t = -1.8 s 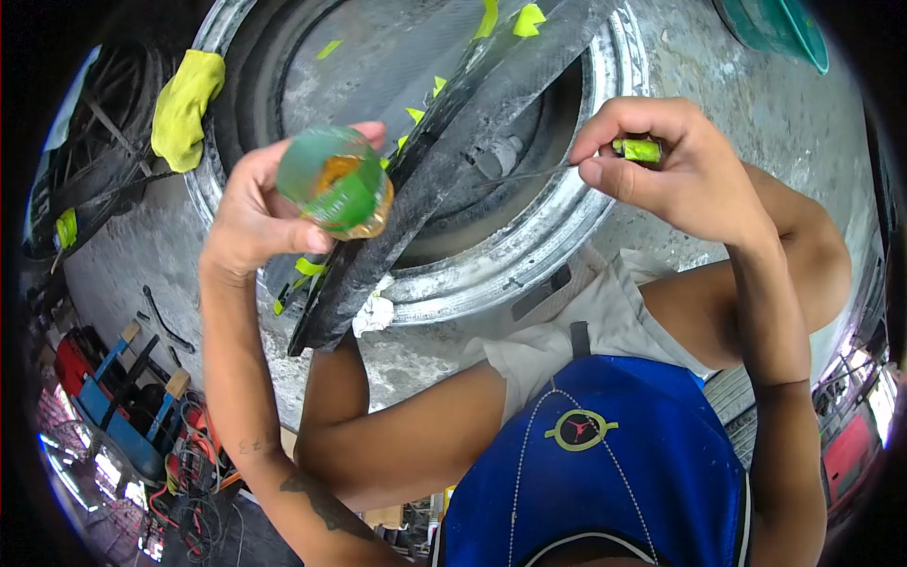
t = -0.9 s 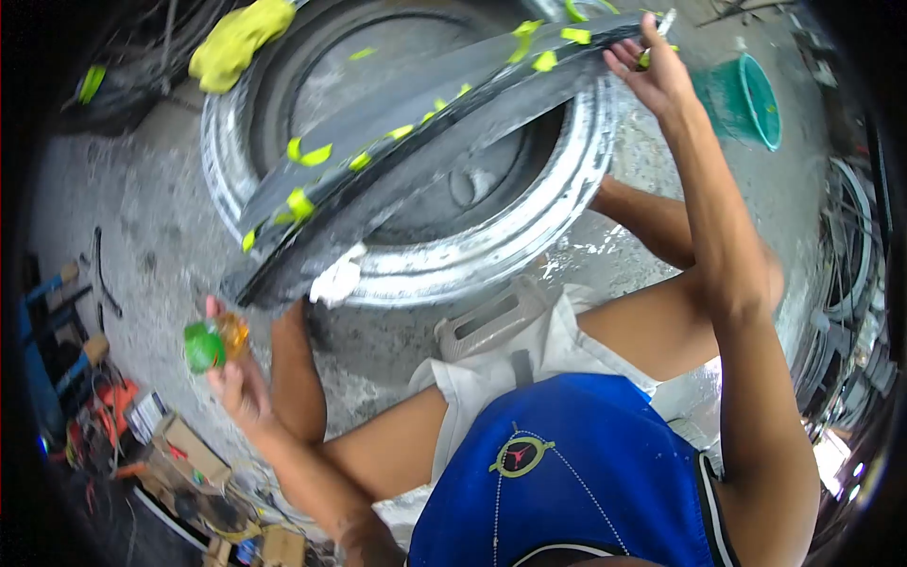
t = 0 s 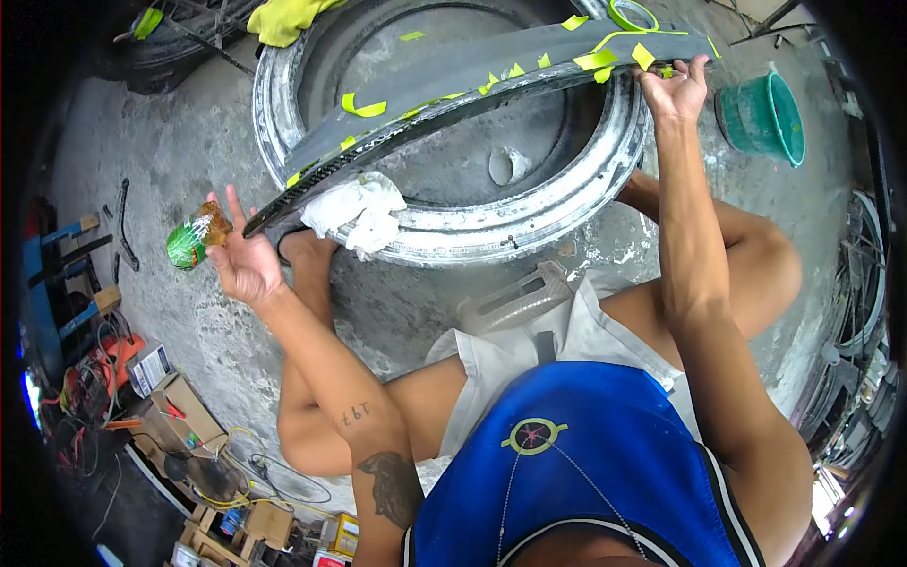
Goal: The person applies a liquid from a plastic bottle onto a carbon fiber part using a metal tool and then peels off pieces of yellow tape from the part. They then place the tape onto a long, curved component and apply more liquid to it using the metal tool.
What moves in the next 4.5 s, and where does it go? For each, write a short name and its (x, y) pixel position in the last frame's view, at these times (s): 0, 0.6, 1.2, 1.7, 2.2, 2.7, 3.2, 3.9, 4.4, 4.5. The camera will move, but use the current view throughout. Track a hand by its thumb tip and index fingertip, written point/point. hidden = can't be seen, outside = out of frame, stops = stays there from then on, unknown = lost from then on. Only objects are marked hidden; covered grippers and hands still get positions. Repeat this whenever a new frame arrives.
cut plastic bottle with green label: (197, 237) (202, 232) (202, 233) (203, 234) (216, 218) (221, 214) (213, 224) stops
flat metal tool with taped handle: (698, 61) (705, 79) (453, 42) (448, 44) (457, 29) (498, 11) hidden hidden (574, 48) (575, 47)
long curved carbon fiber part: (468, 109) (478, 109) (464, 114) (456, 121) (441, 121) (464, 121) stops
left hand: (207, 245)/(204, 204) (213, 245)/(210, 201) (216, 242)/(212, 202) (218, 242)/(212, 203) (234, 220)/(207, 205) (242, 217)/(219, 200) (231, 230)/(216, 211) stops
right hand: (704, 51)/(671, 40) (669, 61)/(686, 80) (495, 71)/(501, 52) (491, 71)/(501, 53) (482, 67)/(494, 53) (498, 40)/(509, 32) (568, 60)/(569, 59) (554, 63)/(551, 56) stops

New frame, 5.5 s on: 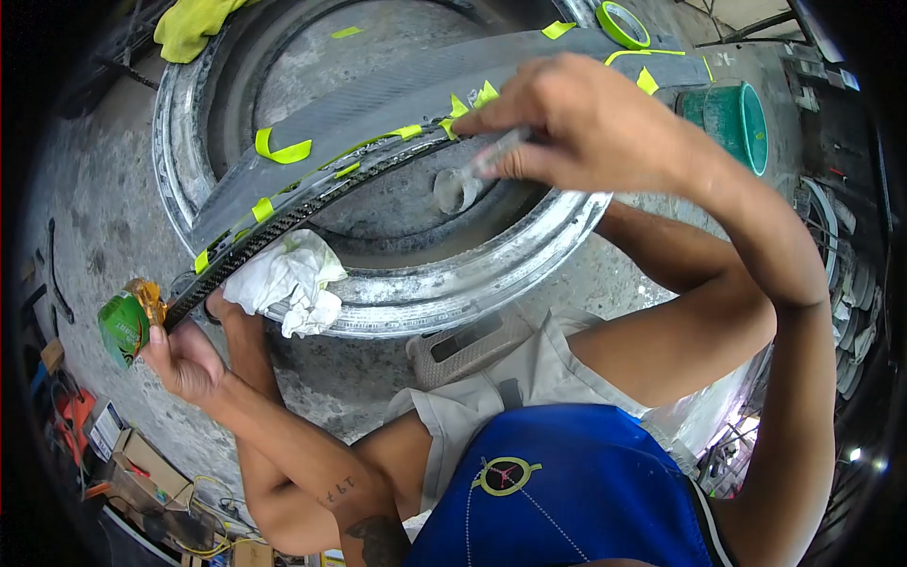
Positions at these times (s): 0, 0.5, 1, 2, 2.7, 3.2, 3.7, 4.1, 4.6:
cut plastic bottle with green label: (130, 320) (130, 320) (128, 320) (116, 310) (113, 318) (110, 329) (105, 358) (198, 422) (389, 384)
flat metal tool with taped handle: (503, 147) (572, 171) (622, 193) (570, 156) (550, 167) (560, 165) (620, 163) (580, 399) (514, 450)
long curved carbon fiber part: (401, 156) (429, 136) (412, 139) (438, 121) (440, 118) (440, 115) (428, 137) stops
left hand: (153, 328)/(130, 300) (149, 326)/(129, 302) (146, 327)/(133, 300) (131, 309)/(124, 303) (129, 317)/(118, 311) (125, 328)/(115, 319) (134, 358)/(90, 379) (224, 396)/(137, 458) (393, 373)/(311, 408)
right hand: (498, 161)/(470, 129) (613, 267)/(598, 219) (654, 212)/(631, 202) (577, 185)/(580, 165) (556, 204)/(561, 179) (569, 195)/(574, 172) (624, 209)/(622, 176) (650, 394)/(650, 395) (582, 423)/(559, 467)

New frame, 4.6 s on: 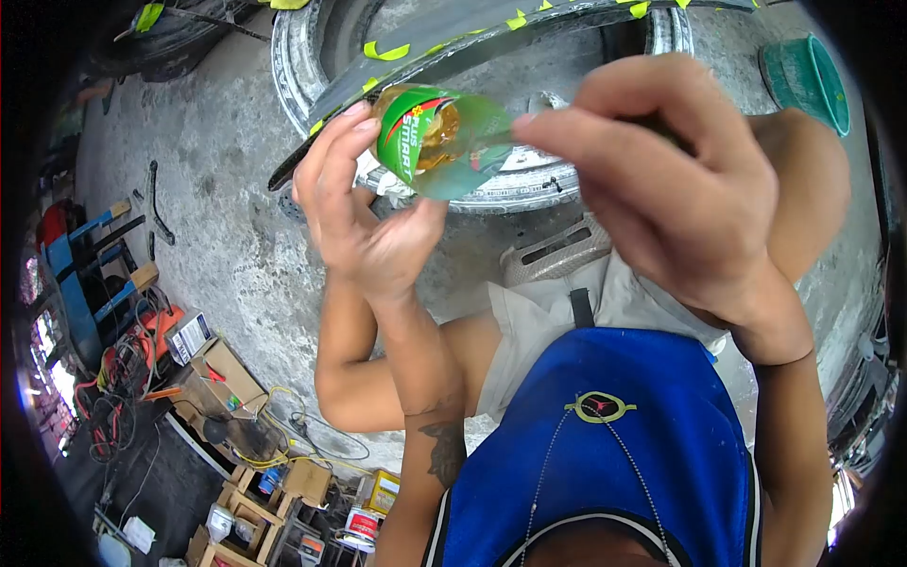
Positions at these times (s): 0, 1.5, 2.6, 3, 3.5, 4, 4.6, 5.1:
cut plastic bottle with green label: (439, 140) (404, 194) (455, 169) (471, 174) (496, 185) (492, 189) stops
flat metal tool with taped handle: (517, 135) (474, 174) (501, 144) (500, 160) (537, 165) (542, 165) (544, 158) (546, 154)
left hand: (451, 155)/(370, 120) (415, 218)/(363, 191) (448, 190)/(423, 148) (470, 190)/(441, 150) (498, 203)/(469, 156) (503, 200)/(465, 158) (502, 200)/(462, 155) (500, 200)/(460, 152)
right hand: (603, 159)/(546, 120) (507, 187)/(451, 177) (530, 171)/(485, 144) (544, 185)/(510, 159) (576, 205)/(545, 172) (576, 206)/(545, 165) (580, 205)/(545, 158) (574, 204)/(538, 147)

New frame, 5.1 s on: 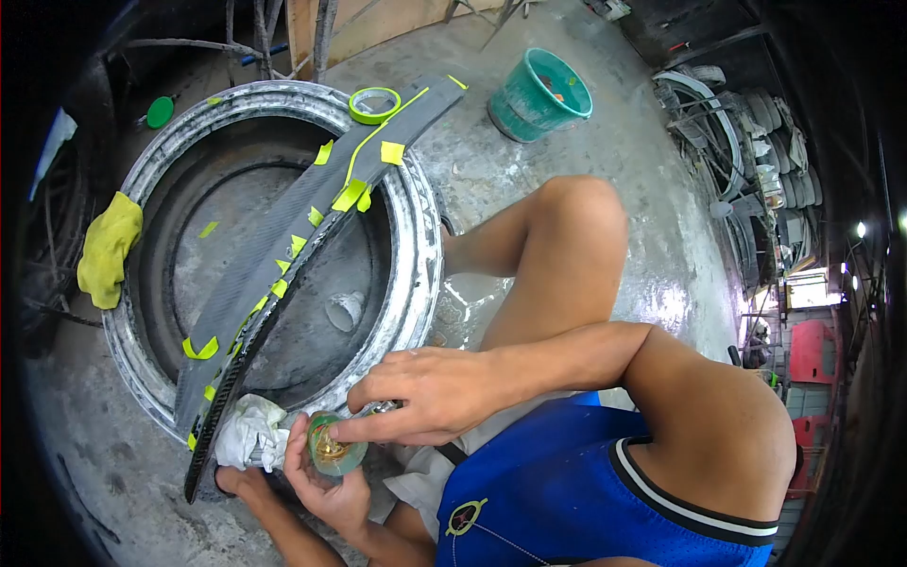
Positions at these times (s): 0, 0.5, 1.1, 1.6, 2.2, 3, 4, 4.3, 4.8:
cut plastic bottle with green label: (335, 442) (389, 341) (459, 74) (447, 72) (455, 79) (465, 87) (489, 121) stops
flat metal tool with taped handle: (354, 422) (403, 309) (448, 38) (437, 39) (444, 48) (452, 60) (502, 102) (492, 105) (486, 106)
left hand: (350, 442)/(302, 430) (429, 353)/(357, 318) (482, 91)/(442, 61) (469, 87)/(431, 62) unknown
right hand: (394, 436)/(347, 428) (606, 225)/(608, 202) (481, 89)/(472, 78) (479, 81)/(476, 79) (476, 80)/(477, 81) (471, 81)/(465, 81) (469, 79)/(462, 84) (468, 73)/(460, 79) (473, 70)/(462, 76)

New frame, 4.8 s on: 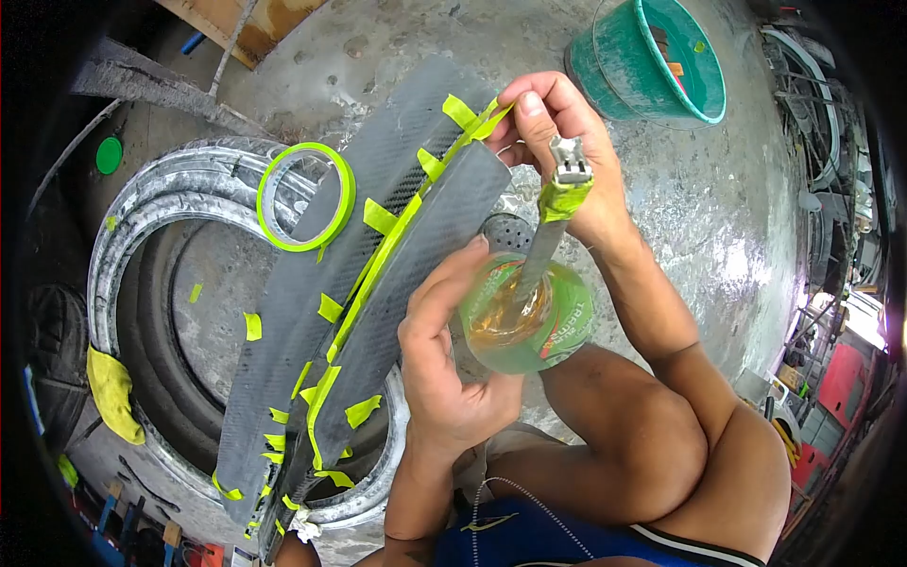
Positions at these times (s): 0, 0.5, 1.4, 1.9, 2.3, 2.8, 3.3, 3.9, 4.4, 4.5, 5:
cut plastic bottle with green label: (526, 312) (525, 304) (534, 314) (541, 321) (538, 320) (497, 318) (481, 318) (509, 384) (513, 423) (512, 432) (505, 473)
flat metal tool with taped handle: (547, 238) (563, 232) (579, 245) (585, 265) (582, 262) (543, 267) (491, 274) (526, 352) (535, 397) (535, 408) (525, 443)
long curved carbon fiber part: (364, 340) (364, 340) (335, 375) (348, 368) (347, 370) (339, 395) (310, 395) (308, 403) (331, 410) (343, 416) (338, 437)
small strip of yellow tape: (492, 122) (496, 106) (502, 133) (519, 142) (516, 143) (503, 104) (471, 96) (468, 92) (527, 132) (536, 140) (549, 180)
left hand: (537, 327)/(461, 270) (517, 321)/(454, 262) (526, 336)/(472, 280) (534, 340)/(486, 284) (530, 338)/(485, 283) (514, 343)/(433, 288) (501, 343)/(415, 308) (524, 404)/(450, 371) (524, 442)/(459, 412) (524, 449)/(456, 421) (516, 476)/(445, 465)
right hand: (528, 91)/(499, 98) (512, 108)/(486, 91) (519, 117)/(490, 109) (528, 132)/(506, 121) (528, 135)/(502, 122) (521, 126)/(503, 107) (496, 108)/(475, 86) (498, 145)/(489, 98) (520, 182)/(520, 126) (527, 191)/(527, 136) (540, 216)/(528, 154)

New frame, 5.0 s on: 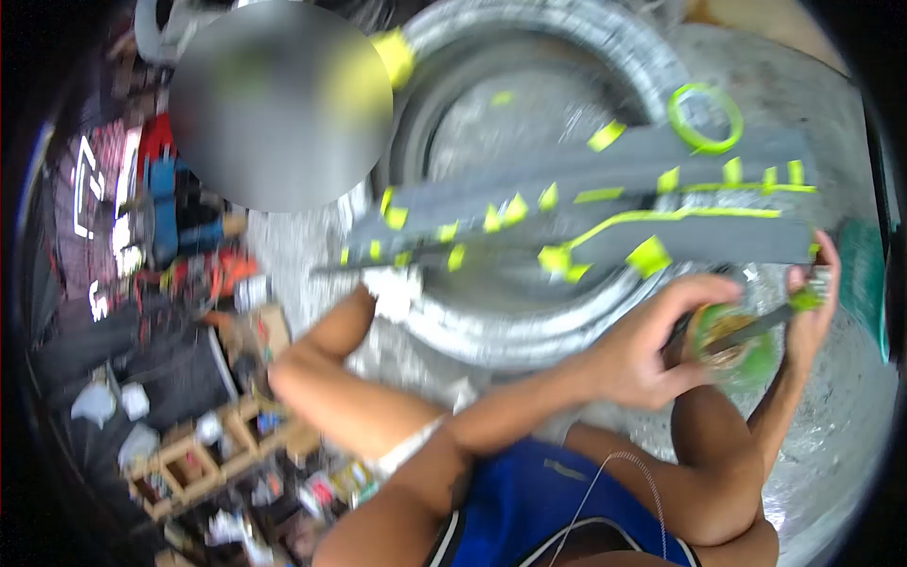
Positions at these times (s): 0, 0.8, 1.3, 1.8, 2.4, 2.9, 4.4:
cut plastic bottle with green label: (728, 344) (391, 345) (212, 341) (208, 291) (217, 263) stops
flat metal tool with taped handle: (765, 323) (358, 302) (167, 319) (168, 270) (173, 237) (174, 238) (171, 245)
long curved carbon fiber part: (588, 251) (588, 225) (571, 183) (564, 6) (575, 14) stops
small strip of yellow tape: (815, 249) (809, 223) hidden hidden hidden (813, 74) (814, 76)
left hand: (708, 370)/(724, 293) (424, 390)/(376, 293) (229, 361)/(200, 317) (217, 304)/(202, 272) (227, 280)/(214, 242) (225, 278)/(212, 244) (224, 285)/(209, 249)
right hand: (797, 265)/(816, 226) (794, 206)/(778, 194) (840, 183)/(825, 169) unknown

